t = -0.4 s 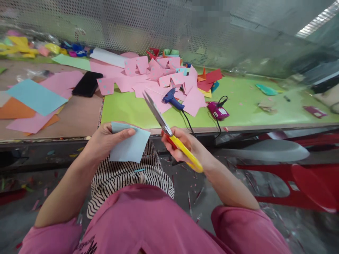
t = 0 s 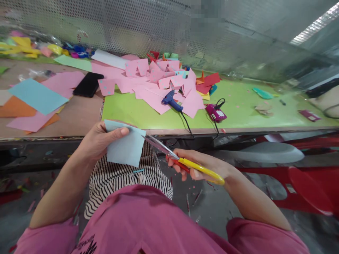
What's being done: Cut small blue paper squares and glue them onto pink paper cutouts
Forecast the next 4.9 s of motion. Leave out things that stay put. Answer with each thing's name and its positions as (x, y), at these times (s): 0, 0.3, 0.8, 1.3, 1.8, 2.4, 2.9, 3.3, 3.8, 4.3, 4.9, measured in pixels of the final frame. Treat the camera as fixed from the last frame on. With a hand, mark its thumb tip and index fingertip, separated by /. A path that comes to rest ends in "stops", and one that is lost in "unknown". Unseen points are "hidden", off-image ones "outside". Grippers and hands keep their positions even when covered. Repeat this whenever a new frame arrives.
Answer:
scissors with yellow and red handles: (177, 159) (179, 161) (173, 167) (172, 167) (171, 166) (167, 165) (165, 166) (163, 166) (164, 165) (162, 166) (161, 168)
small light blue paper sheet: (126, 145) (127, 150) (124, 154) (121, 156) (119, 155) (119, 159) (121, 161) (121, 162) (120, 161) (122, 163) (122, 167)
left hand: (131, 129)/(129, 130) (130, 138)/(130, 139) (132, 148)/(134, 147) (130, 147)/(130, 147) (130, 148)/(129, 146) (131, 149)/(129, 146) (133, 153)/(133, 151) (134, 153)/(133, 152) (127, 145)/(126, 147) (129, 149)/(127, 150) (130, 153)/(128, 155)
right hand: (186, 175)/(171, 167) (188, 176)/(174, 170) (176, 182)/(173, 177) (183, 184)/(174, 179) (176, 183)/(174, 176) (173, 183)/(171, 174) (170, 186)/(171, 175) (169, 184)/(169, 176) (169, 182)/(169, 174) (170, 183)/(167, 176) (171, 187)/(168, 178)

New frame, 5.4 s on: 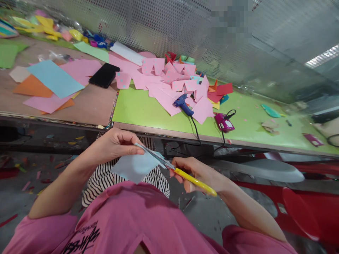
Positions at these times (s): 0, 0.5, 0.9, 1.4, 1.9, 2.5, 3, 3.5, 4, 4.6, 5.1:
scissors with yellow and red handles: (174, 169) (172, 169) (181, 132) (183, 115) (185, 117) (176, 118) stops
small light blue paper sheet: (136, 166) (135, 167) (138, 131) (151, 91) (165, 101) stops
narrow light blue paper strip: hidden hidden (148, 113) (145, 78) (152, 91) (164, 111) (161, 115) (157, 117) (159, 122) (159, 126) (160, 133)
left hand: (145, 152)/(141, 153) (147, 157)/(142, 158) (144, 112)/(138, 118) (137, 80)/(140, 85) unknown
right hand: (173, 188)/(173, 178) (180, 191)/(172, 178) (173, 139)/(180, 139) (180, 121)/(184, 118) (181, 121)/(186, 119) (179, 118)/(179, 111) (176, 118)/(167, 121) (164, 130)/(157, 130) (162, 131)/(160, 132) (163, 127)/(163, 128) (161, 127)/(162, 132)

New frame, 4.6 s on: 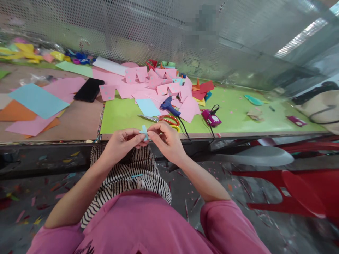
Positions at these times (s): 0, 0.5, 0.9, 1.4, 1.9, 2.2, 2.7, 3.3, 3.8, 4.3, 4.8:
narrow light blue paper strip: (144, 132) (145, 138) (147, 148) (146, 137) (147, 138) (147, 137) (144, 143) (142, 138) stops
left hand: (149, 137)/(147, 139) (150, 140)/(147, 143) (150, 145)/(149, 147) (150, 144)/(149, 145) (147, 142)/(147, 144) (145, 143)/(144, 147) (146, 142)/(144, 146) (144, 138)/(140, 141) (145, 140)/(142, 141) (144, 141)/(144, 144) (138, 138)/(139, 141)
right hand: (147, 132)/(148, 133) (145, 133)/(147, 137) (143, 136)/(148, 140) (147, 135)/(148, 136) (147, 134)/(150, 137) (150, 131)/(154, 136) (148, 134)/(149, 139) (143, 146)/(138, 147) (144, 139)/(146, 140) (143, 140)/(146, 141) (139, 144)/(142, 143)

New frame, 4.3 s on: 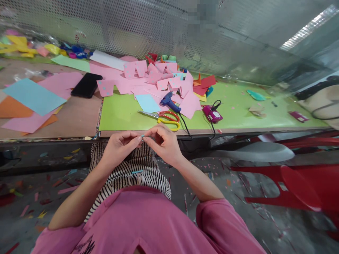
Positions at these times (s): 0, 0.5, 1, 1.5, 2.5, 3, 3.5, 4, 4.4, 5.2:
narrow light blue paper strip: (142, 136) (140, 135) (140, 135) (142, 137) (139, 134) (141, 140) (141, 143) (141, 139) stops
left hand: (144, 138)/(143, 141) (138, 134)/(138, 138) (138, 135)/(139, 138) (141, 136)/(138, 138) (140, 134)/(135, 138) (144, 139)/(138, 143) (143, 142)/(139, 143) (142, 138)/(139, 141) (143, 141)/(141, 142) (140, 141)/(141, 142)
right hand: (143, 137)/(146, 137) (139, 140)/(141, 140) (137, 138)/(142, 140) (143, 139)/(146, 142) (147, 132)/(147, 136) (147, 141)/(141, 143) (147, 141)/(140, 147) (147, 142)/(141, 144) (144, 141)/(144, 142) (143, 140)/(146, 141)

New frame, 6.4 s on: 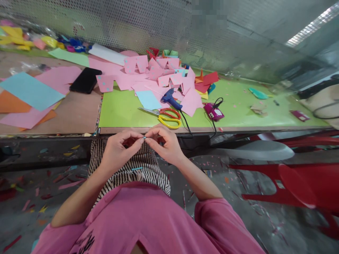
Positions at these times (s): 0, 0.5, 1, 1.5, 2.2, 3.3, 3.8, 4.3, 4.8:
scissors with yellow and red handles: (159, 115) (159, 115) (159, 115) (160, 116) (153, 144) (150, 150) stops
narrow light blue paper strip: (145, 137) (145, 136) (144, 141) (133, 129) (121, 118) (120, 120) (120, 121) (120, 121) (122, 126)
left hand: (143, 140)/(144, 140) (142, 138)/(143, 139) (142, 142)/(143, 143) (136, 129)/(130, 131) (123, 118)/(123, 120) (122, 119)/(119, 121) (122, 119)/(121, 123) (122, 120)/(120, 123) (123, 125)/(120, 128)
right hand: (145, 138)/(146, 139) (146, 137)/(149, 140) (147, 141)/(148, 143) (173, 121)/(166, 115) (170, 163)/(153, 155) (172, 165)/(150, 161) (172, 165)/(150, 162) (172, 165)/(151, 163) (163, 158)/(151, 162)

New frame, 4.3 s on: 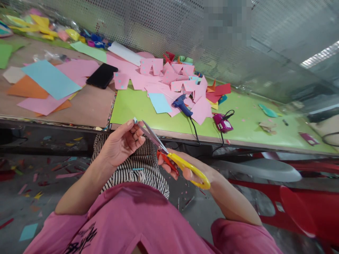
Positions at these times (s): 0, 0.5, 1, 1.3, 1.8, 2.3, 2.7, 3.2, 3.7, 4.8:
scissors with yellow and red handles: (168, 154) (167, 155) (181, 147) (182, 132) (157, 136) (193, 126) (190, 133) (164, 144) (196, 131) (161, 146)
narrow light blue paper strip: (135, 121) (138, 126) (137, 129) (147, 136) (151, 136) (156, 135) (154, 134) (155, 134) (157, 133) (141, 131)
left hand: (137, 120)/(135, 122) (140, 125)/(135, 127) (141, 128)/(135, 131) (148, 134)/(143, 136) (149, 144)/(152, 144) (155, 139)/(155, 135) (151, 137)/(151, 137) (149, 142)/(151, 146) (154, 137)/(155, 134) (142, 130)/(138, 130)
right hand: (187, 172)/(159, 166) (176, 164)/(159, 165) (179, 173)/(173, 159) (160, 146)/(172, 137) (155, 147)/(158, 135) (158, 134)/(171, 135) (158, 134)/(170, 138) (154, 149)/(166, 143) (160, 131)/(172, 138) (150, 160)/(160, 145)

